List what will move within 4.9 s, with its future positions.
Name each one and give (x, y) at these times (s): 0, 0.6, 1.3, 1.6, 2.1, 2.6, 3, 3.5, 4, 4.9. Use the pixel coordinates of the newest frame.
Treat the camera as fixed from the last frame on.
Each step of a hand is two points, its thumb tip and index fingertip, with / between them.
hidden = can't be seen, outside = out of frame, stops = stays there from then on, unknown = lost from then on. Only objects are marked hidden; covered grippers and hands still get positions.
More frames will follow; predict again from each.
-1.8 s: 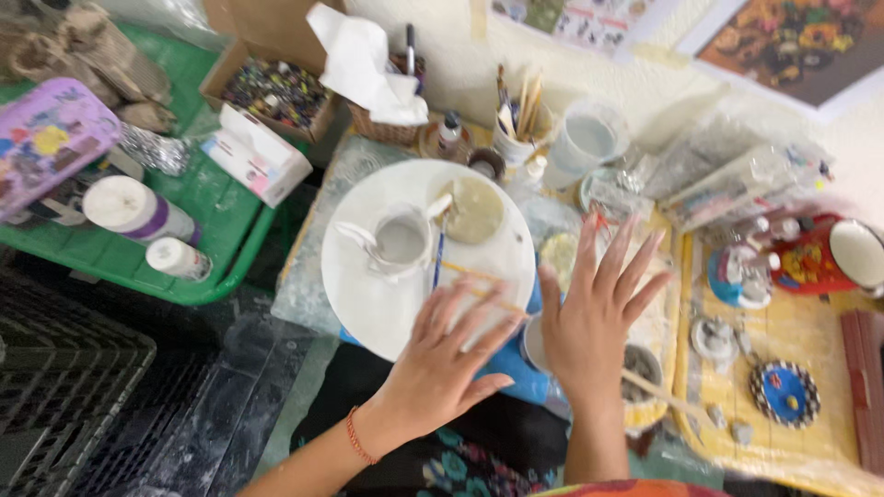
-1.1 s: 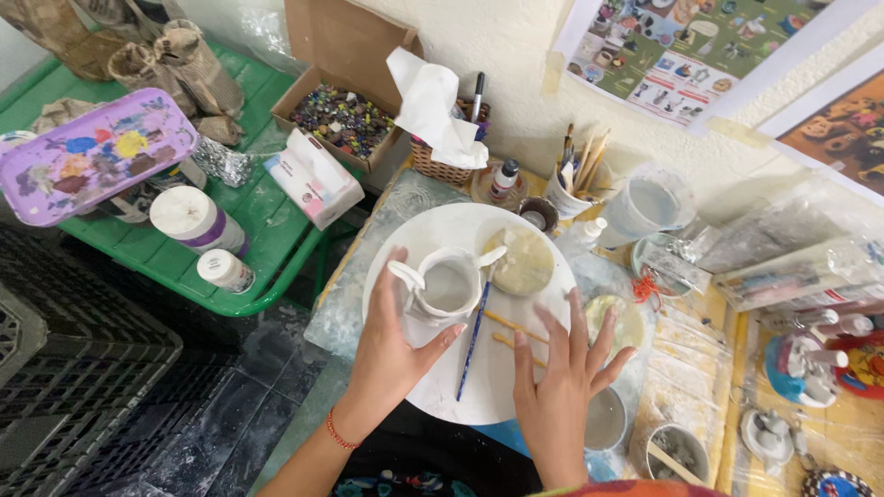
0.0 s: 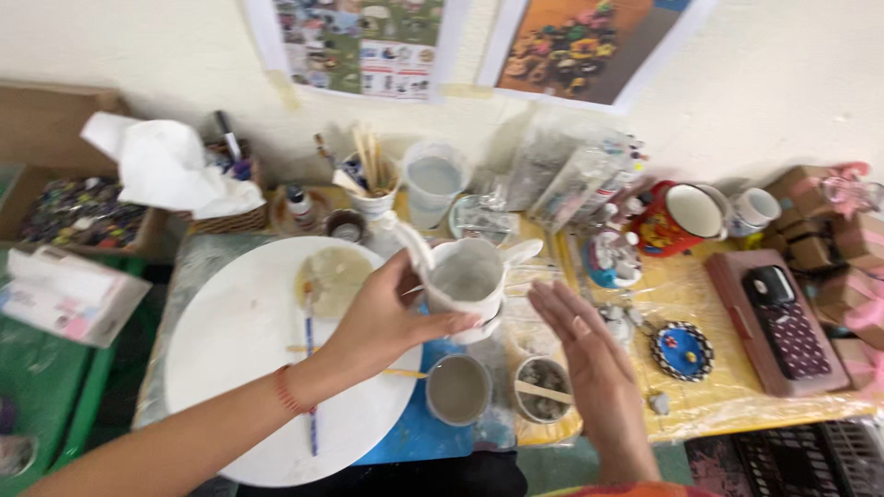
white clay mug with ears: (466, 283) (611, 288) (677, 274) (668, 274) (661, 282) stops
small clay figure keychain: (617, 322) (617, 322) (617, 322) (617, 322) (617, 322) (617, 322) (617, 322) (617, 322) (617, 322) (593, 319)
left hand: (469, 323)/(456, 254) (629, 309)/(614, 255) (694, 301)/(684, 250) (666, 298)/(658, 248) (620, 243)/(640, 212) (636, 266)/(609, 264) (571, 275)/(601, 264) (563, 321)/(574, 312) (585, 356)/(578, 348) (554, 346)/(544, 338)
right hand: (579, 329)/(553, 289) (649, 336)/(654, 299) (670, 294)/(699, 269) (665, 293)/(685, 269) (658, 298)/(683, 275) (703, 294)/(693, 295) (640, 307)/(643, 288) (629, 328)/(634, 313) (634, 381)/(642, 373) (597, 319)/(611, 311)

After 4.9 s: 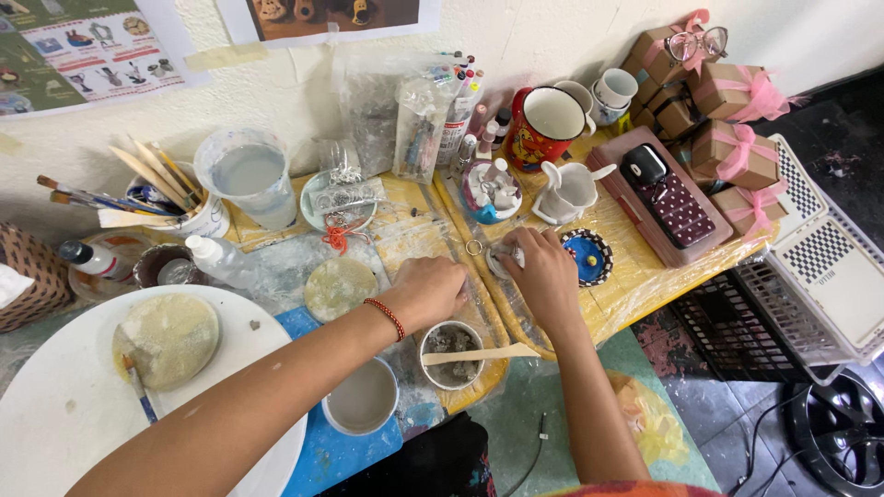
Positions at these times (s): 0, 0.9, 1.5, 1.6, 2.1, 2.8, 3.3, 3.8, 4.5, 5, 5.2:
small clay figure keychain: (503, 254) (369, 357) (294, 449) (282, 456) (256, 431) (229, 418) (120, 432) (267, 425) (287, 432) (289, 438) (293, 436)
large round yellow sponge: (167, 340) (167, 340) (167, 340) (167, 340) (167, 340) (167, 340) (173, 347) (340, 427) (366, 387) (357, 380) (358, 379)
left hand: (465, 298)/(455, 291) (326, 422)/(317, 365) outside/(246, 457) outside/(230, 461) (241, 470)/(236, 432) (204, 454)/(203, 411) (69, 468)/(105, 420) (236, 453)/(256, 405) (269, 454)/(270, 414) (275, 468)/(263, 426) (277, 466)/(264, 427)
right hand: (498, 257)/(510, 244) (382, 348)/(375, 335) (303, 436)/(306, 409) (295, 449)/(298, 424) (312, 337)/(319, 280) (190, 323)/(205, 295) (145, 375)/(133, 319) (317, 436)/(317, 393) (343, 424)/(330, 401) (330, 417)/(317, 397) (330, 415)/(319, 395)

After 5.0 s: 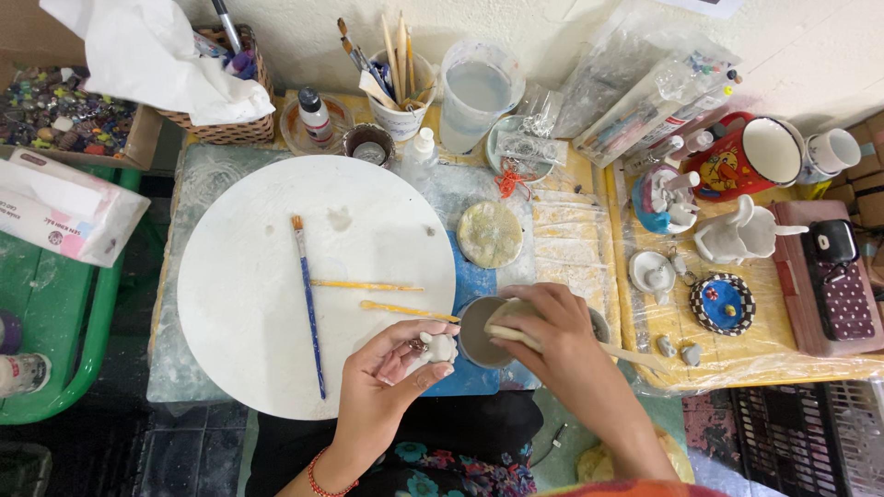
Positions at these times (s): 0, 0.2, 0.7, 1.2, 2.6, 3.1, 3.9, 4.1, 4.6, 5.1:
small clay figure keychain: (438, 348) (441, 348) (439, 348) (436, 352) (433, 361) (435, 359) (445, 365) (443, 362) (440, 371) (440, 372)
large round yellow sponge: (512, 326) (511, 326) (537, 331) (565, 360) (479, 373) (465, 399) (503, 366) (481, 400) (488, 391) (488, 387)
left hand: (448, 370)/(443, 328) (448, 369)/(444, 330) (445, 370)/(443, 327) (445, 375)/(446, 327) (442, 374)/(450, 336) (442, 376)/(452, 341) (443, 380)/(452, 341) (442, 377)/(452, 343) (441, 388)/(449, 351) (442, 385)/(442, 358)
right hand: (502, 348)/(496, 326) (499, 347)/(495, 325) (521, 343)/(519, 326) (580, 335)/(540, 326) (467, 383)/(462, 356) (470, 396)/(443, 376) (478, 383)/(485, 342) (463, 421)/(462, 382) (465, 414)/(465, 367) (468, 407)/(467, 363)

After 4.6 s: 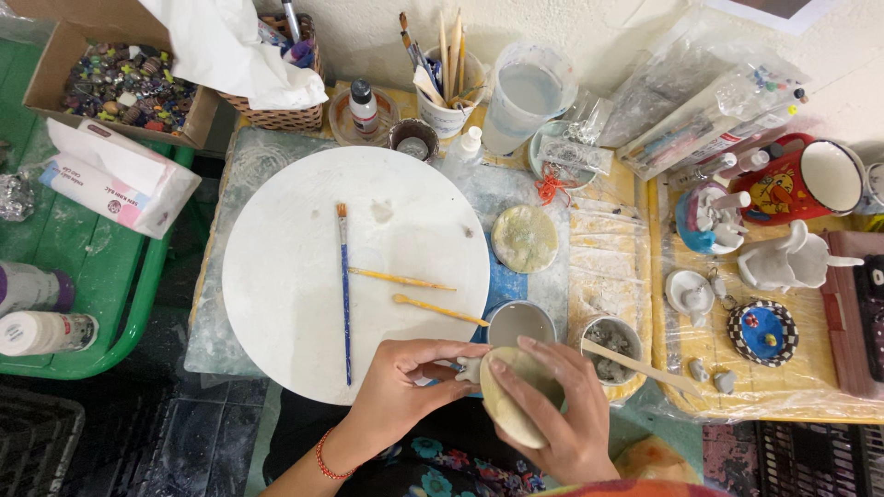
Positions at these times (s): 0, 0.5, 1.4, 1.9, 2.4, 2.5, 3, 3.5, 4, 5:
small clay figure keychain: (470, 370) (470, 371) (477, 375) (477, 374) (478, 366) (479, 365) (481, 365) (484, 366) (477, 351) (460, 369)
large round yellow sponge: (518, 395) (519, 392) (537, 408) (539, 407) (533, 416) (541, 409) (541, 409) (563, 397) (571, 394) (537, 419)
left hand: (469, 387)/(480, 351) (470, 384)/(473, 357) (470, 389)/(473, 365) (468, 390)/(471, 364) (478, 381)/(477, 348) (477, 383)/(473, 338) (482, 385)/(484, 349) (484, 383)/(471, 332) (482, 378)/(476, 309) (423, 312)/(496, 279)
right hand: (491, 415)/(498, 368) (495, 409)/(501, 365) (508, 418)/(518, 380) (511, 417)/(525, 380) (499, 426)/(517, 387) (509, 418)/(528, 381) (511, 414)/(529, 378) (536, 393)/(564, 361) (552, 392)/(570, 363) (506, 429)/(533, 387)

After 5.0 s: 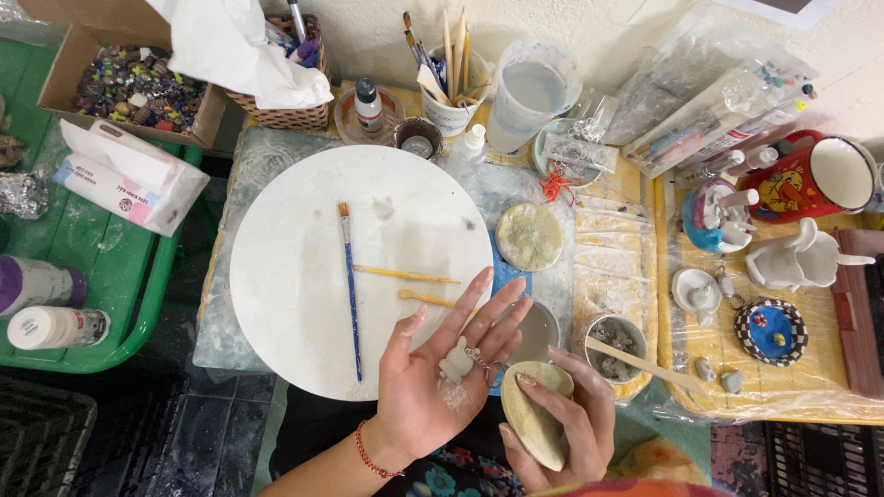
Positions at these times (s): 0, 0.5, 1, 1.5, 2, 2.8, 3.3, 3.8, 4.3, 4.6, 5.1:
small clay figure keychain: (457, 363) (457, 370) (456, 377) (454, 371) (449, 373) (454, 396) (451, 389) (453, 396) stops
large round yellow sponge: (535, 413) (485, 408) (503, 409) (500, 425) (516, 432) (516, 420) (517, 416) (508, 409) (554, 418) (502, 430) (500, 424)
left hand: (420, 306)/(494, 273) (443, 319)/(499, 307) (442, 321)/(507, 311) (434, 318)/(489, 316) (431, 314)/(481, 308) (439, 334)/(498, 324) (435, 329)/(492, 316) (444, 334)/(507, 326) (438, 334)/(497, 313) (437, 344)/(500, 323) (433, 341)/(493, 326)
right hand: (504, 423)/(531, 381) (444, 420)/(472, 378) (466, 422)/(487, 375) (459, 441)/(478, 392) (475, 431)/(512, 397) (483, 398)/(553, 361) (474, 400)/(557, 356) (522, 362)/(545, 345) (538, 413)/(556, 375) (471, 433)/(490, 395) (473, 429)/(492, 390)

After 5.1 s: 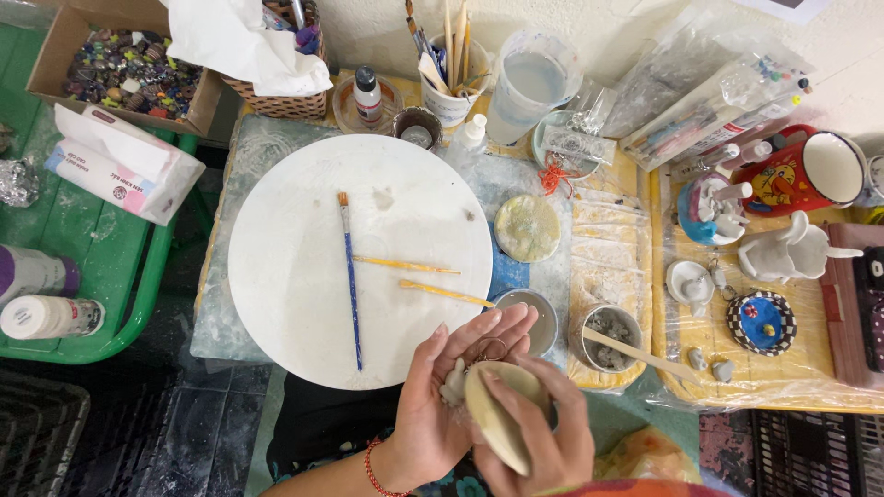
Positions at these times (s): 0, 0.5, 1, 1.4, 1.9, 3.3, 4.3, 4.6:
small clay figure keychain: (454, 385) (454, 378) (457, 375) (457, 371) (435, 375) (431, 379) (528, 54) (521, 60)
large round yellow sponge: (504, 413) (500, 417) (502, 433) (544, 427) (562, 350) (460, 285) stops
left hand: (438, 330)/(499, 315) (422, 319)/(488, 310) (424, 314)/(463, 355) (420, 307)/(463, 339) (386, 315)/(464, 267) (407, 329)/(468, 295) (453, 138)/(479, 109) (446, 135)/(476, 113)
right hand: (477, 417)/(497, 379) (469, 428)/(488, 383) (471, 452)/(478, 403) (524, 451)/(542, 406) (558, 358)/(589, 316) (482, 382)/(498, 367) (550, 31)/(556, 27) (524, 59)/(535, 53)

